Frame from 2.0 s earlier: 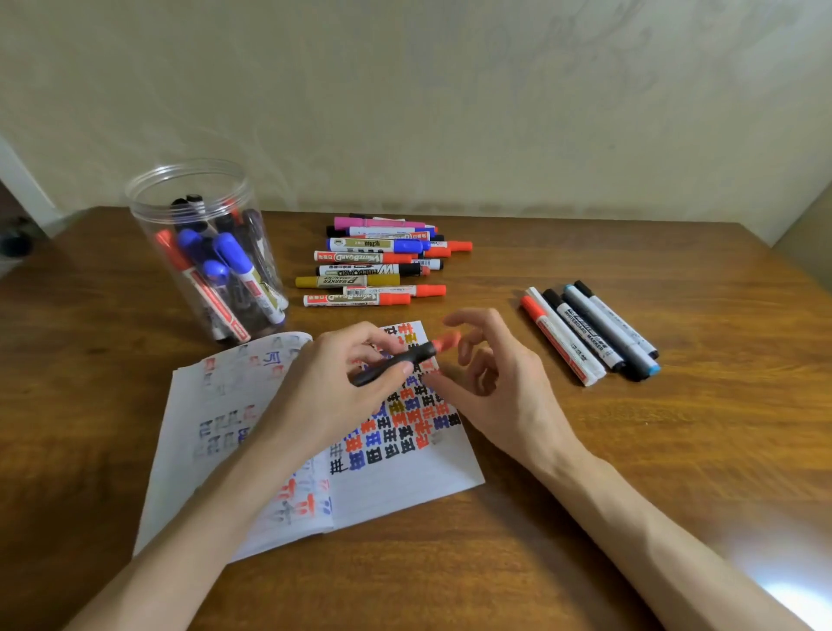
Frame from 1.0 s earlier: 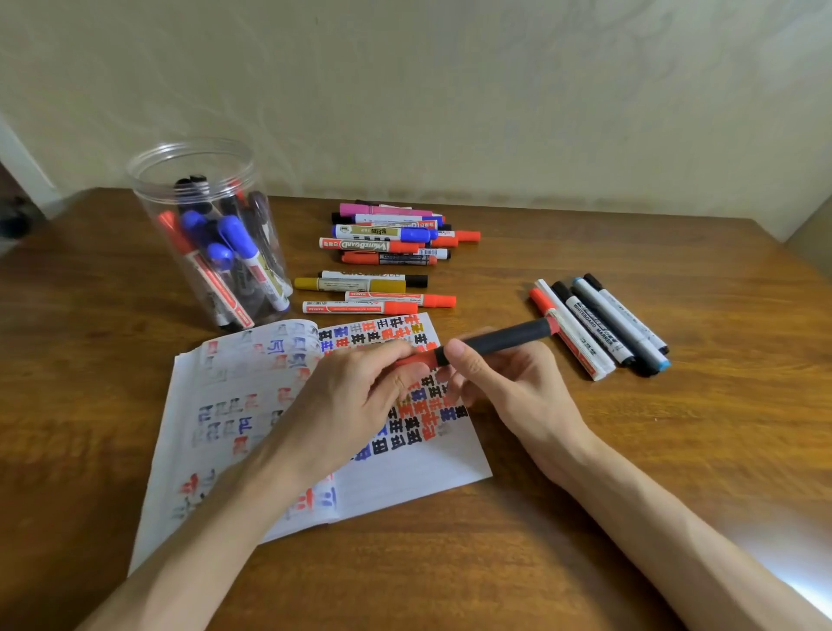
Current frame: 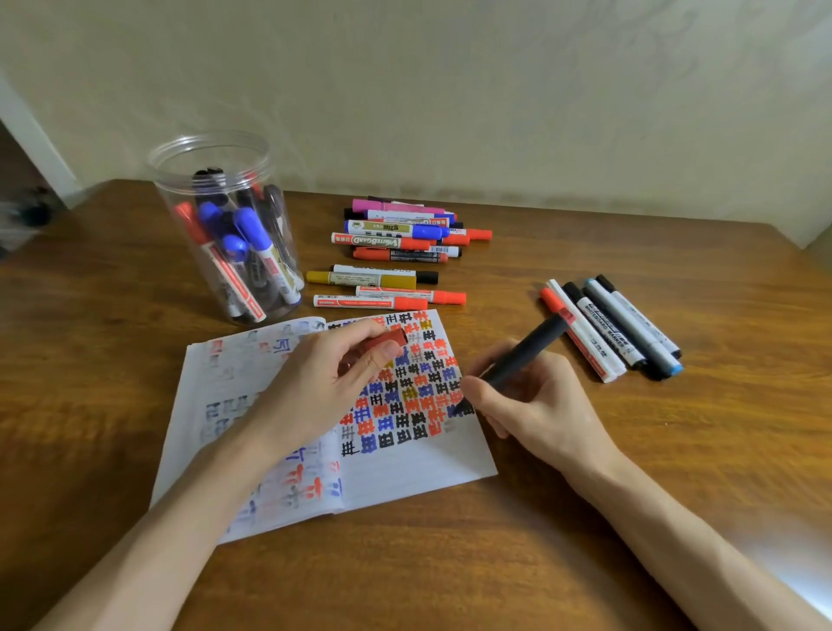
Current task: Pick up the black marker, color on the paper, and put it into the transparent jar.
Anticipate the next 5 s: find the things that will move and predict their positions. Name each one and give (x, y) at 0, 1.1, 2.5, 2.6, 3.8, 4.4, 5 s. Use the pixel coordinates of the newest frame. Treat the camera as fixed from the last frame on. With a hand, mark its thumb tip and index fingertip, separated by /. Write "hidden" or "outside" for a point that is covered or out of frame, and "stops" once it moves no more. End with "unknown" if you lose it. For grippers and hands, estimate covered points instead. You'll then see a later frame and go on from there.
black marker with red cap: (516, 360) (505, 367) (509, 364) (509, 364) (521, 348) (445, 356) (457, 375)
left hand: (398, 348)/(407, 352) (395, 348)/(404, 344) (397, 348)/(404, 341) (397, 348)/(403, 340) (412, 374)/(421, 353) (395, 361)/(408, 345) (394, 378)/(410, 346)
right hand: (466, 384)/(472, 387) (454, 398)/(464, 402) (457, 387)/(467, 394) (455, 390)/(465, 395) (494, 336)/(474, 348) (483, 351)/(454, 346) (464, 385)/(454, 356)

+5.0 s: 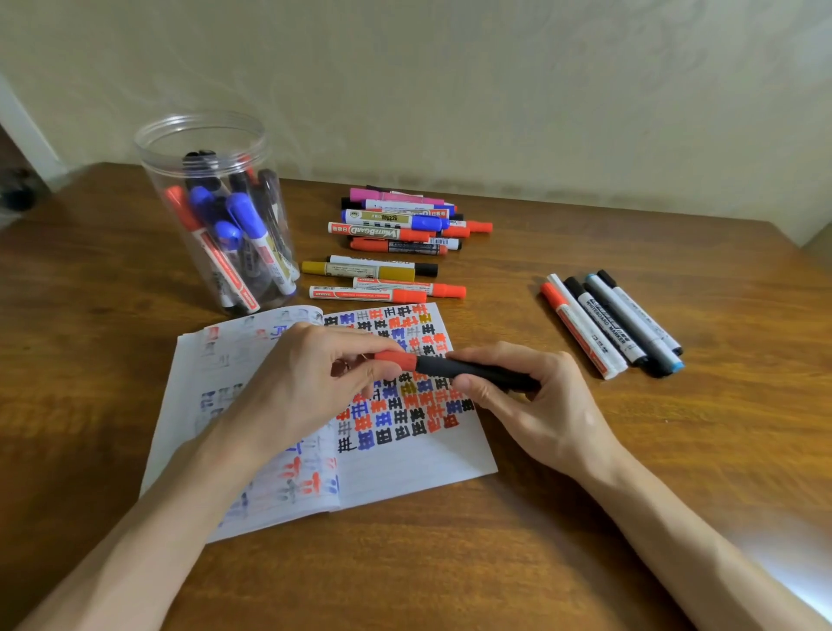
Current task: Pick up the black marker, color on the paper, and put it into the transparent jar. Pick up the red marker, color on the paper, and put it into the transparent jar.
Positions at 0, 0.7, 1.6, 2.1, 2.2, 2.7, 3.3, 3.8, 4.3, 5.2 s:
black marker with red cap: (458, 371) (457, 369) (143, 25) (210, 161) (213, 171) hidden hidden hidden hidden hidden
white marker with red cap: (368, 294) (368, 294) (368, 294) (368, 294) (368, 294) (368, 294) (367, 296) (364, 280) (469, 326) (472, 326)
left hand: (393, 372)/(409, 340) (401, 366)/(418, 345) outside (188, 100)/(187, 107) (186, 103)/(205, 139) (228, 155)/(200, 136) (379, 319)/(383, 290) (389, 292)/(400, 310) (422, 350)/(432, 340) (432, 366)/(435, 344)
right hand: (465, 381)/(454, 351) (466, 378)/(454, 352) (382, 285)/(381, 251) (397, 292)/(397, 260) (398, 294)/(396, 262) (421, 298)/(421, 269) (419, 299)/(424, 291) (414, 314)/(418, 296) (447, 319)/(438, 336) (448, 320)/(440, 345)

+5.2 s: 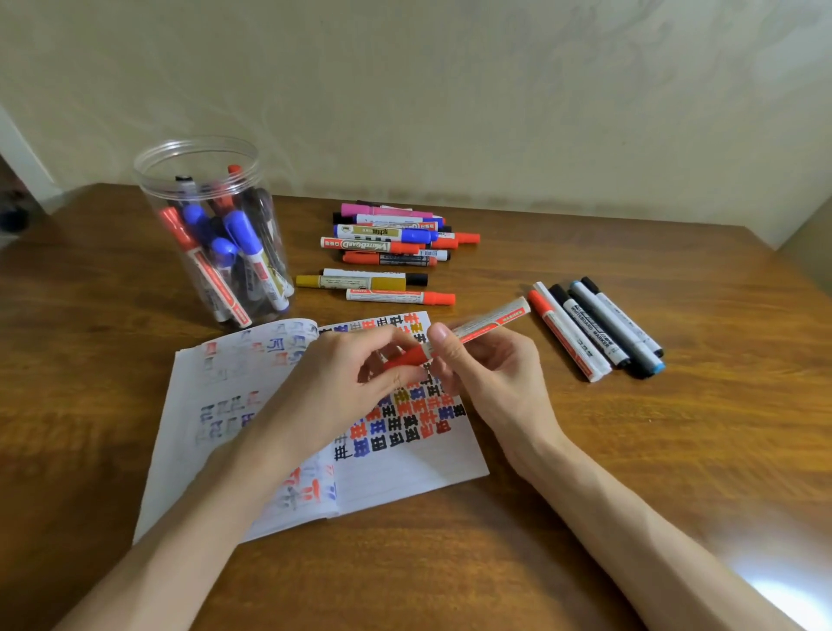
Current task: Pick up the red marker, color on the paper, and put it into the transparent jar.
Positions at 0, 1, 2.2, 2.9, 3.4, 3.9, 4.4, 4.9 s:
white marker with red cap: (460, 334) (495, 337) (509, 373) stops
left hand: (423, 374)/(426, 353) (380, 341)/(387, 331) (387, 357)/(393, 336) (386, 357)/(393, 337) (388, 358)/(394, 338) (389, 357)/(395, 337) (390, 360)/(396, 336) (383, 362)/(396, 334)
right hand: (437, 329)/(431, 353) (462, 333)/(460, 353) (471, 380)/(476, 396) (472, 385)/(478, 403) (480, 379)/(484, 396) (471, 385)/(475, 401) (471, 381)/(478, 398) (477, 382)/(481, 396)

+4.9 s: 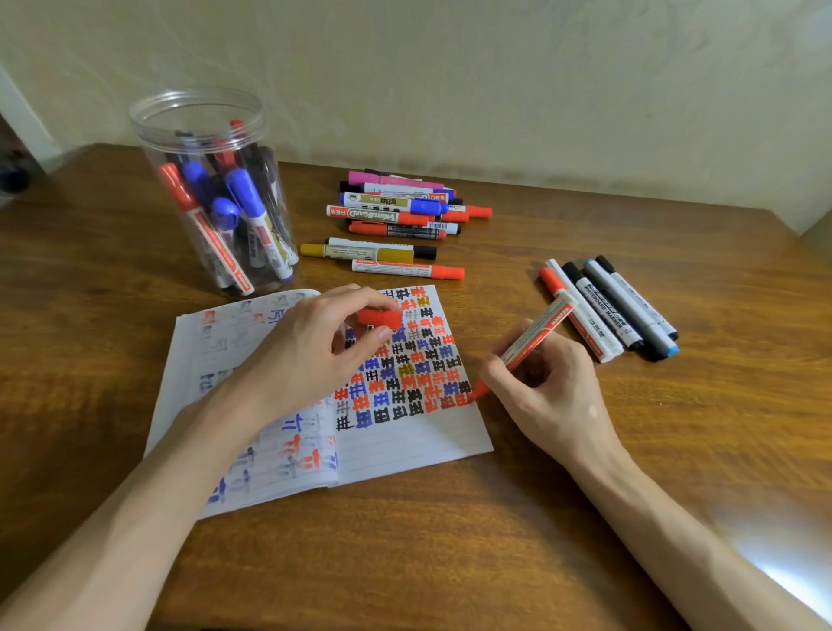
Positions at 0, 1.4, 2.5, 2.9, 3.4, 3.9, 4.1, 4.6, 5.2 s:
white marker with red cap: (524, 346) (446, 337) (214, 43) (145, 63) (207, 159) hidden hidden hidden hidden
white marker with red cap: (408, 269) (408, 269) (408, 269) (408, 269) (408, 269) (408, 269) (408, 269) (424, 273) (393, 256)
left hand: (388, 333)/(403, 306) (391, 340)/(408, 313) outside outside (168, 85)/(166, 75) (223, 140)/(189, 119) (360, 232)/(353, 202) (390, 295)/(386, 268) (388, 303)/(398, 286)
right hand: (485, 357)/(489, 372) (461, 344)/(445, 334) (441, 287)/(428, 267) (436, 282)/(424, 266) (433, 285)/(423, 274) (435, 281)/(427, 272) (445, 290)/(445, 260) (451, 289)/(450, 274) (405, 308)/(399, 311)

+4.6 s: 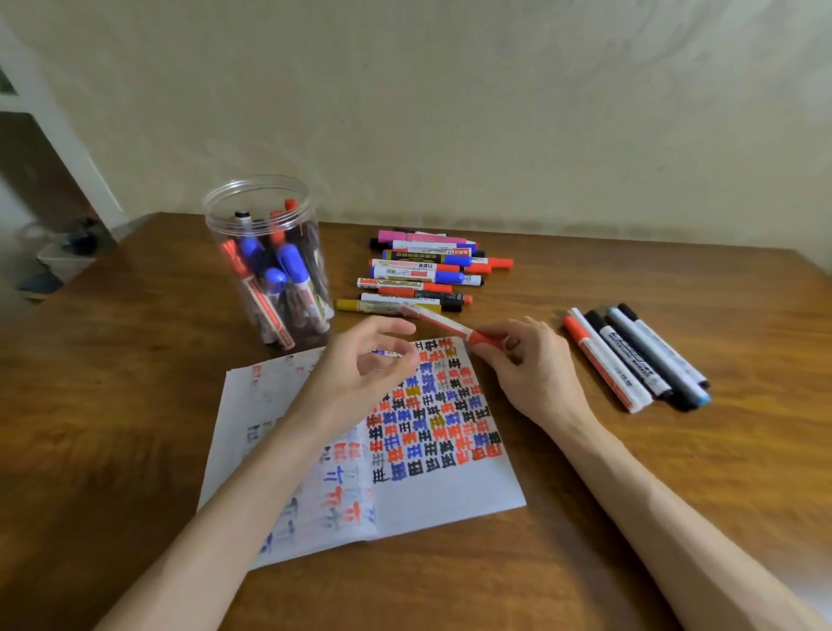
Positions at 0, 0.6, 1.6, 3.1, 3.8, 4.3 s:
white marker with red cap: (451, 325) (424, 315) (481, 354) (436, 437) stops
left hand: (421, 351)/(417, 326) (420, 359)/(429, 343) (436, 377)/(438, 408) (375, 397)/(382, 378) (375, 396)/(380, 373) (370, 389)/(375, 369)
right hand: (478, 342)/(476, 326) (436, 366)/(430, 367) (462, 360)/(451, 365) (399, 443)/(400, 471) (401, 443)/(408, 467) (403, 446)/(410, 467)

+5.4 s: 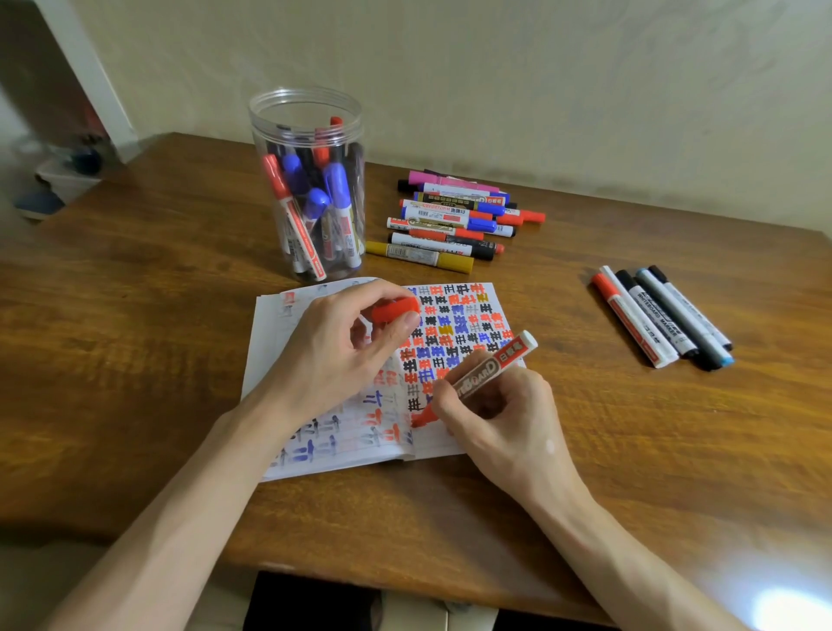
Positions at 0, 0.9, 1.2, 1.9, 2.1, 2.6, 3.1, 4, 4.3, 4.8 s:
white marker with red cap: (476, 377) (485, 370) (507, 356) (515, 288) (505, 297) (460, 304) (454, 311) (281, 40) (277, 29) (319, 158)
left hand: (416, 318)/(417, 298) (420, 328)/(418, 287) (423, 332)/(424, 297) (420, 332)/(420, 301) (422, 335)/(424, 298) (411, 322)/(416, 296) (397, 314)/(409, 291) outside outside (317, 104)/(313, 105)
right hand: (438, 380)/(440, 394) (447, 374)/(453, 395) (469, 357)/(469, 379) (479, 287)/(479, 297) (467, 297)/(470, 298) (498, 287)/(477, 290) (491, 318)/(480, 312) (458, 279)/(449, 243) (458, 262)/(453, 238) (466, 266)/(457, 246)

